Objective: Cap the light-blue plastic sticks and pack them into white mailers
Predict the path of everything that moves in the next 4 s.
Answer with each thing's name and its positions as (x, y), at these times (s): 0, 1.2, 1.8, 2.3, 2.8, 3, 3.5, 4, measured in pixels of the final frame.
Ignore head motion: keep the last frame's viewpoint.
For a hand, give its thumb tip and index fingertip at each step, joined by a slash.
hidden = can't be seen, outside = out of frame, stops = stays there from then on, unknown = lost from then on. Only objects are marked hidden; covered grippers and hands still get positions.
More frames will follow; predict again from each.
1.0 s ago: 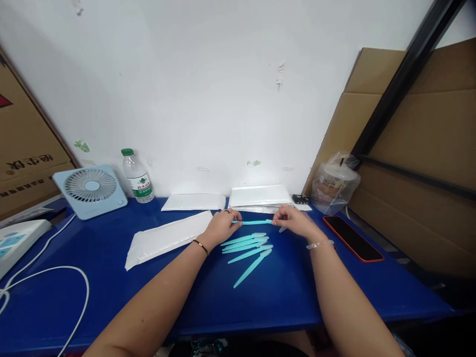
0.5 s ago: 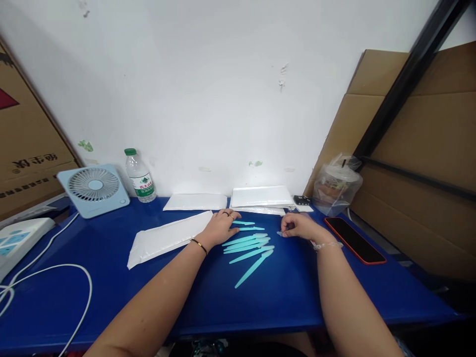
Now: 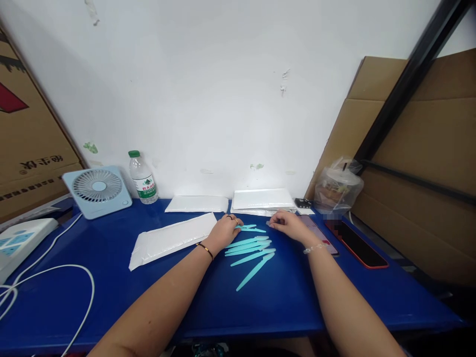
light-blue plastic stick: (248, 241) (248, 240) (242, 228) hidden hidden hidden hidden hidden
left hand: (240, 228)/(243, 226) (247, 233)/(245, 230) (240, 232)/(242, 222) (247, 235)/(244, 237) (244, 231)/(243, 222) (251, 238)/(250, 229) (242, 230)/(242, 229) (250, 251)/(247, 248)
right hand: (271, 226)/(270, 225) (262, 239)/(265, 238) (269, 235)/(270, 234) (265, 235)/(267, 235) (265, 243)/(266, 240) (263, 240)/(265, 238) (267, 226)/(271, 225) (262, 249)/(265, 247)

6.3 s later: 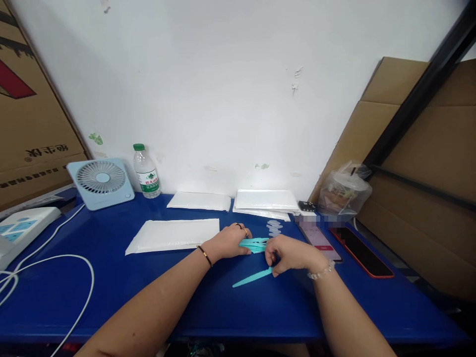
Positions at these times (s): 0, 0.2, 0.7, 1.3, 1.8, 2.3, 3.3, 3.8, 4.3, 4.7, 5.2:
light-blue plastic stick: (257, 276) (256, 275) (244, 224) (240, 221) (242, 227) (241, 234) hidden hidden hidden hidden hidden
clear plastic cap: hidden (277, 266) (276, 210) (265, 219) (258, 225) hidden hidden hidden hidden hidden hidden
left hand: (251, 255)/(252, 239) (253, 247)/(252, 240) (243, 221)/(243, 232) (239, 221)/(238, 227) (243, 226)/(243, 233) (243, 238)/(242, 233) (243, 233)/(241, 234) (242, 241)/(240, 237) (242, 235)/(239, 235) (238, 230)/(236, 232) (239, 229)/(236, 231)
right hand: (277, 278)/(272, 268) (273, 271)/(271, 267) (276, 219)/(278, 217) (270, 215)/(269, 218) (261, 219)/(261, 225) (280, 258)/(274, 254) (264, 236)/(262, 237) (281, 244)/(277, 242) (278, 241)/(277, 241) (276, 227)/(271, 228) (273, 228)/(274, 229)

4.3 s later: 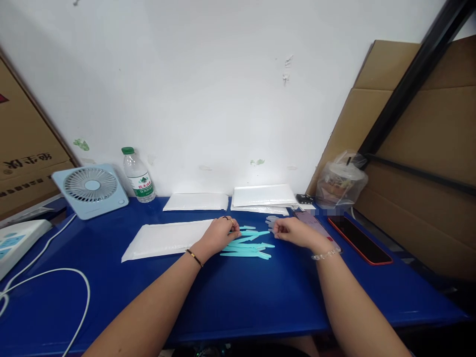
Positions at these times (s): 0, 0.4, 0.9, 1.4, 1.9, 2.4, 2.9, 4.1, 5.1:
left hand: (241, 234)/(238, 234) (237, 229)/(235, 231) (237, 228)/(235, 230) (231, 226)/(230, 226) (241, 240)/(238, 244) (239, 233)/(236, 235) (238, 228)/(235, 231) (239, 246)/(236, 241) (238, 231)/(237, 233)
right hand: (277, 237)/(277, 238) (275, 224)/(270, 225) (272, 225)/(272, 226) (266, 233)/(264, 234) (273, 247)/(268, 245) (282, 232)/(275, 229) (269, 229)/(270, 231) (280, 226)/(278, 226) (263, 225)/(259, 224)

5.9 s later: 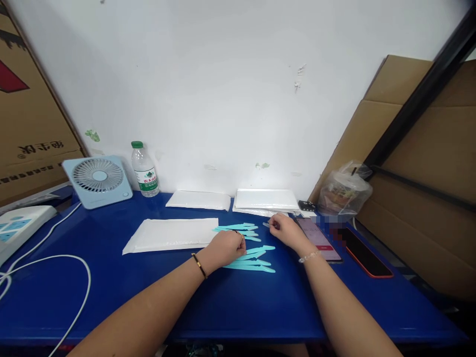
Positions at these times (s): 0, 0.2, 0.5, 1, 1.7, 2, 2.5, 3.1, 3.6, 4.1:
clear plastic cap: hidden hidden hidden hidden (276, 228) (273, 221) (265, 224) (265, 227) (266, 229) (270, 219)
left hand: (244, 251)/(242, 254) (240, 240)/(239, 244) (235, 229)/(232, 231) (238, 230)/(234, 232) (244, 255)/(242, 255) (241, 239)/(241, 243) (239, 226)/(234, 230) (238, 229)/(235, 232) stops

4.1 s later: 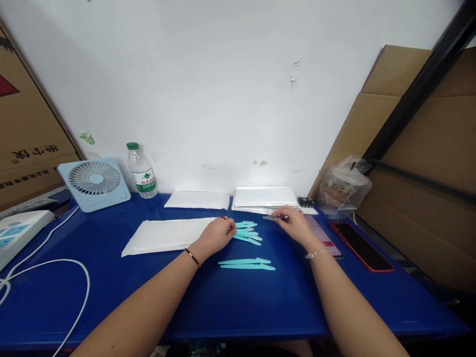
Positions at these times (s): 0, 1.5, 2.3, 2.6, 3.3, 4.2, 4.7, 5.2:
light-blue plastic stick: (248, 267) (248, 267) (249, 231) (248, 227) (249, 225) hidden hidden hidden
clear plastic cap: hidden hidden (273, 211) (267, 218) (262, 220) hidden hidden hidden
left hand: (237, 230)/(235, 233) (237, 232)/(235, 233) (244, 239)/(241, 240) (242, 235)/(238, 236) (240, 233)/(236, 234) (241, 238)/(240, 232) (244, 244)/(244, 236) (219, 200)/(232, 199)
right hand: (273, 221)/(269, 219) (266, 223)/(261, 221) (275, 214)/(273, 213) (269, 214)/(270, 215) (268, 219)/(267, 218) (249, 244)/(244, 229) (256, 243)/(251, 236) (254, 237)/(251, 233)

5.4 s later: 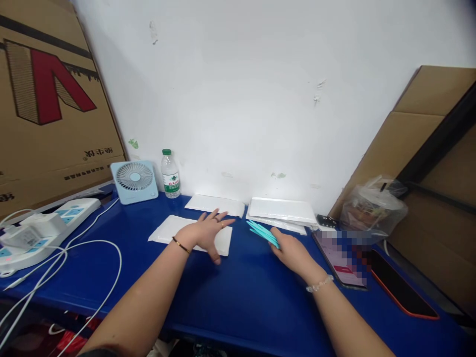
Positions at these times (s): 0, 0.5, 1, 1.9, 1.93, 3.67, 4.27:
white bubble mailer: (190, 234) (210, 214) (210, 222) (216, 218) (216, 218) (215, 218) (212, 214)
bundle of light-blue plastic sticks: (264, 234) (275, 229) (258, 245) (253, 238) (253, 238) (238, 228) hidden
left hand: (228, 256)/(237, 221) (219, 209)/(223, 197) (189, 208)/(197, 205) (219, 211)/(221, 211) (218, 211)/(221, 211) (220, 212)/(231, 208) (210, 206)/(221, 199)
right hand: (272, 244)/(271, 241) (275, 239)/(274, 236) (269, 254)/(267, 251) (264, 246)/(263, 243) (264, 247)/(262, 244) (244, 234)/(238, 214) (235, 221)/(232, 221)

